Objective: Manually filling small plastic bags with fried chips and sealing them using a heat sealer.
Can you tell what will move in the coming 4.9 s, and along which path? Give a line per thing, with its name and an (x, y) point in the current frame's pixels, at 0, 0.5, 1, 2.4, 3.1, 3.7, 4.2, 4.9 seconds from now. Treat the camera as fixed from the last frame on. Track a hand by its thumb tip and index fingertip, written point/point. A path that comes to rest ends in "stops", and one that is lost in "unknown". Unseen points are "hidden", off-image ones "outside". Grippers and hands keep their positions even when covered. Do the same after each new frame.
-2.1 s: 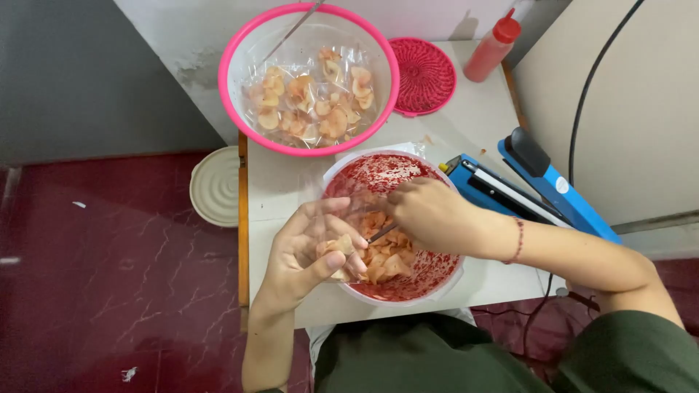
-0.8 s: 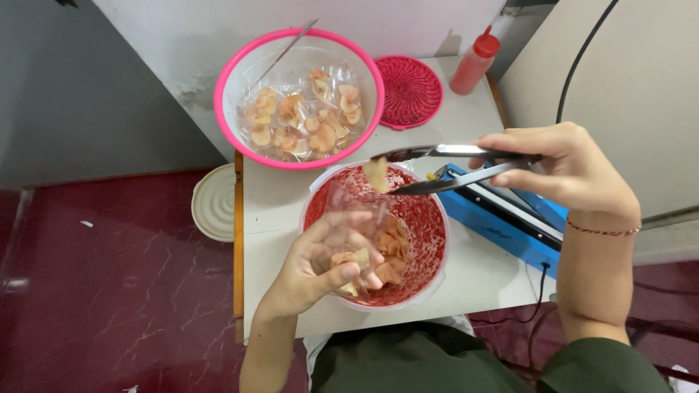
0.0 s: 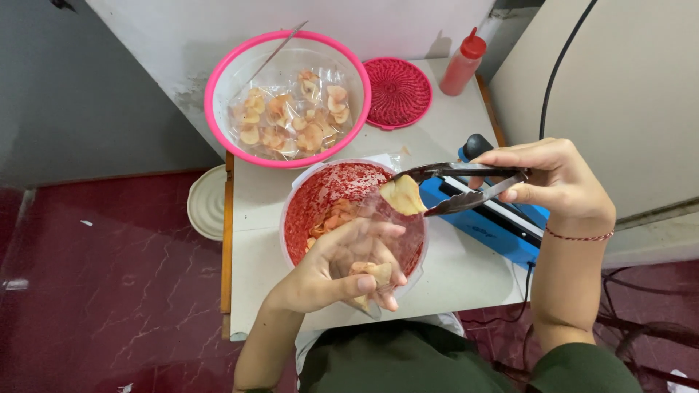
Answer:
metal tongs: (464, 186) (455, 190) (430, 185) (402, 196) (372, 253) (385, 236) stops
small clear bag of chips: (371, 267) (365, 268) (344, 253) (265, 215) (320, 233) (332, 237) (435, 277) (483, 256)
left hand: (375, 283)/(399, 232) (364, 284)/(393, 237) (337, 278)/(368, 233) (249, 211)/(252, 185) (293, 207)/(313, 183) (298, 210)/(340, 204) (415, 251)/(450, 237) (488, 272)/(477, 228)
right hand: (503, 198)/(481, 161) (496, 201)/(472, 164) (468, 195)/(443, 159) (419, 212)/(409, 177) (387, 256)/(387, 231) (371, 231)/(369, 219) (447, 266)/(452, 260) (497, 251)/(495, 238)

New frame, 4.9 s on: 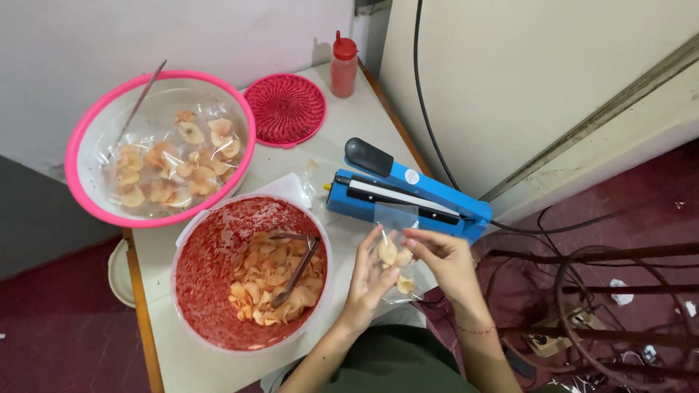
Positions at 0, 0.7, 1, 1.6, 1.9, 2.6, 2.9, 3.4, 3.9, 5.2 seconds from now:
small clear bag of chips: (394, 253) (380, 228) (378, 222) (374, 220) (373, 221) (372, 225) (373, 224) (372, 224) (371, 224) (374, 212)
left hand: (397, 270)/(381, 228) (395, 250)/(368, 217) (390, 245)/(368, 218) (387, 243)/(367, 217) (388, 245)/(362, 215) (389, 244)/(363, 215) (389, 242)/(361, 215) (387, 243)/(361, 215) (385, 244)/(359, 216) (402, 229)/(369, 194)
right hand: (408, 243)/(404, 231) (394, 216)/(392, 201) (393, 213)/(394, 197) (394, 212)/(394, 191) (392, 213)/(396, 196) (336, 136)/(329, 136) (322, 147)/(316, 158) (320, 154)/(314, 163) (319, 158)/(313, 164) (317, 153)/(316, 157)

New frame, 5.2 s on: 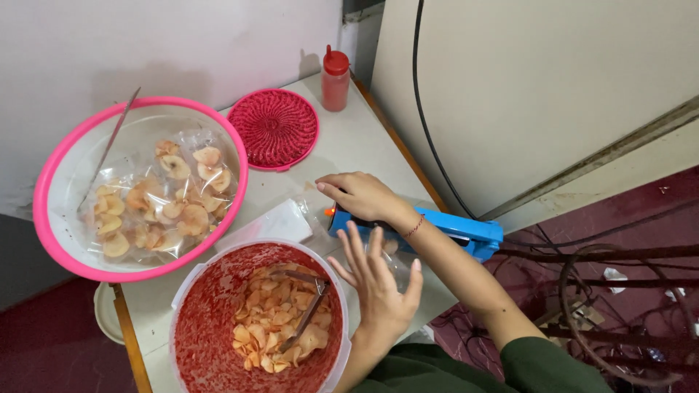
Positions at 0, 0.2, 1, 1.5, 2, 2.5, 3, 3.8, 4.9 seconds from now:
small clear bag of chips: (394, 254) (394, 254) (394, 254) (394, 254) (394, 254) (380, 261) (387, 262) (407, 300) outside
left hand: (416, 264)/(378, 228) (431, 247)/(407, 214) (427, 231)/(413, 206) (426, 233)/(412, 206) (409, 267)/(363, 233) (400, 275)/(354, 239) (395, 274)/(369, 235) (373, 291)/(402, 278) outside/(458, 391)
right hand: (318, 185)/(315, 186) (318, 187)/(317, 185) (327, 183)/(318, 183) (329, 184)/(319, 185) (329, 188)/(317, 186) (335, 177)/(321, 171) (446, 202)/(424, 188) (429, 246)/(421, 248) (417, 350)/(425, 348)

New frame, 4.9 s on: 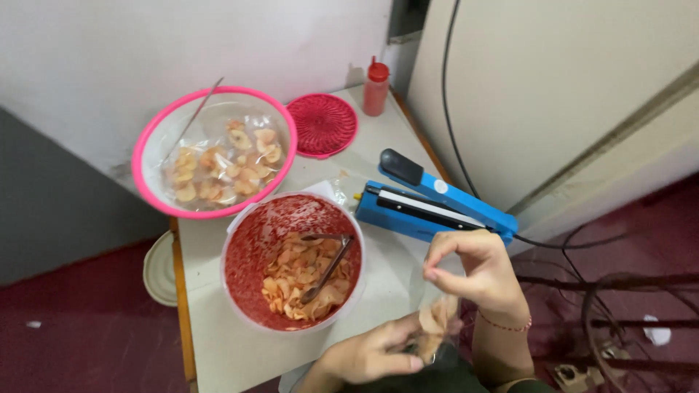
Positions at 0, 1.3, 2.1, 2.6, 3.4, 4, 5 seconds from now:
small clear bag of chips: (434, 320) (325, 302) (313, 303) (317, 302) (313, 303) (310, 302) (316, 306)
left hand: (424, 363)/(456, 324) (307, 288)/(309, 280) (297, 282)/(300, 277) (302, 286)/(303, 279) (292, 282)/(303, 276) (279, 274)/(301, 269) (288, 285)/(291, 279)
right hand: (422, 271)/(429, 271) (317, 278)/(311, 276) (305, 277)/(299, 270) (312, 275)/(305, 268) (311, 277)/(305, 269) (319, 262)/(308, 261) (322, 265)/(312, 262)

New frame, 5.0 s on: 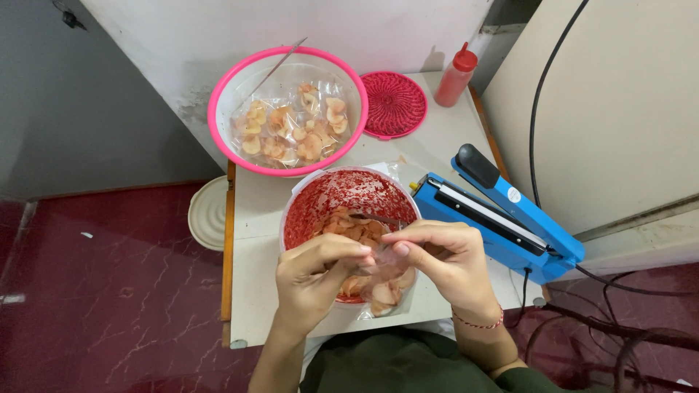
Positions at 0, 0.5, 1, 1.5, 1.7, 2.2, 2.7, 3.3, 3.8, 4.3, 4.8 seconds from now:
small clear bag of chips: (384, 284) (379, 267) (346, 200) (311, 79) (299, 47) (317, 62) (301, 57) (297, 96) (301, 104) (305, 99) (305, 99)
left hand: (361, 256)/(368, 252) (357, 226)/(362, 224) (309, 194)/(312, 156) (335, 120)/(267, 55) (322, 81)/(267, 32) (334, 90)/(302, 52) (276, 73)/(258, 51) (294, 91)/(286, 73) (292, 100)/(295, 93) (290, 68)/(293, 55) (282, 172)/(288, 144)
right hand: (395, 246)/(384, 240) (379, 218)/(369, 207) (356, 213)/(351, 161) (335, 103)/(334, 44) (317, 77)/(314, 19) (323, 75)/(319, 43) (308, 62)/(285, 37) (299, 88)/(276, 77) (304, 91)/(285, 95) (317, 60)/(294, 55) (397, 159)/(384, 143)

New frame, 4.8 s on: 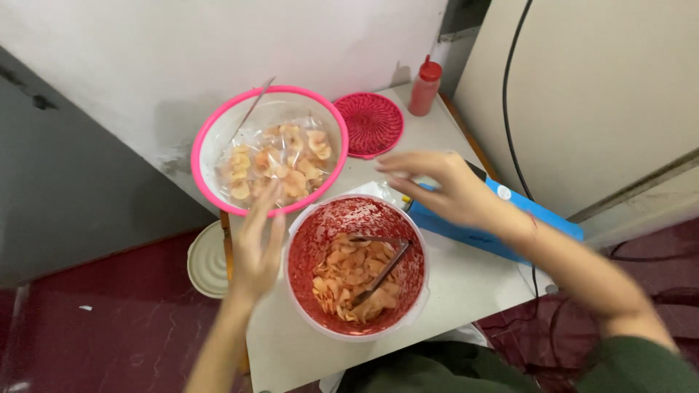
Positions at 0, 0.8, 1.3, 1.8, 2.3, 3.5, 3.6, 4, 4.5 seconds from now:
red-stained plastic tub of chips: (356, 265) (441, 280) (443, 284) (429, 267) (396, 232) stops
stack of empty clear plastic bags: (370, 190) (370, 190) (353, 202) (326, 246) (311, 270) (352, 336) (352, 336) (351, 332) (347, 331)
left hand: (282, 216)/(284, 187) (375, 310)/(367, 259) (359, 233)/(351, 187) (343, 263)/(307, 247) (339, 282)/(291, 273) (346, 373)/(330, 332) (343, 366)/(333, 330) (340, 362)/(332, 327) (338, 367)/(322, 330)
right hand: (390, 183)/(375, 171) (438, 262)/(419, 252) (466, 269)/(464, 246) (438, 274)/(461, 237) (417, 303)/(468, 259) (376, 331)/(375, 320) (374, 339)/(379, 323) (373, 325)/(371, 317) (383, 316)/(380, 311)

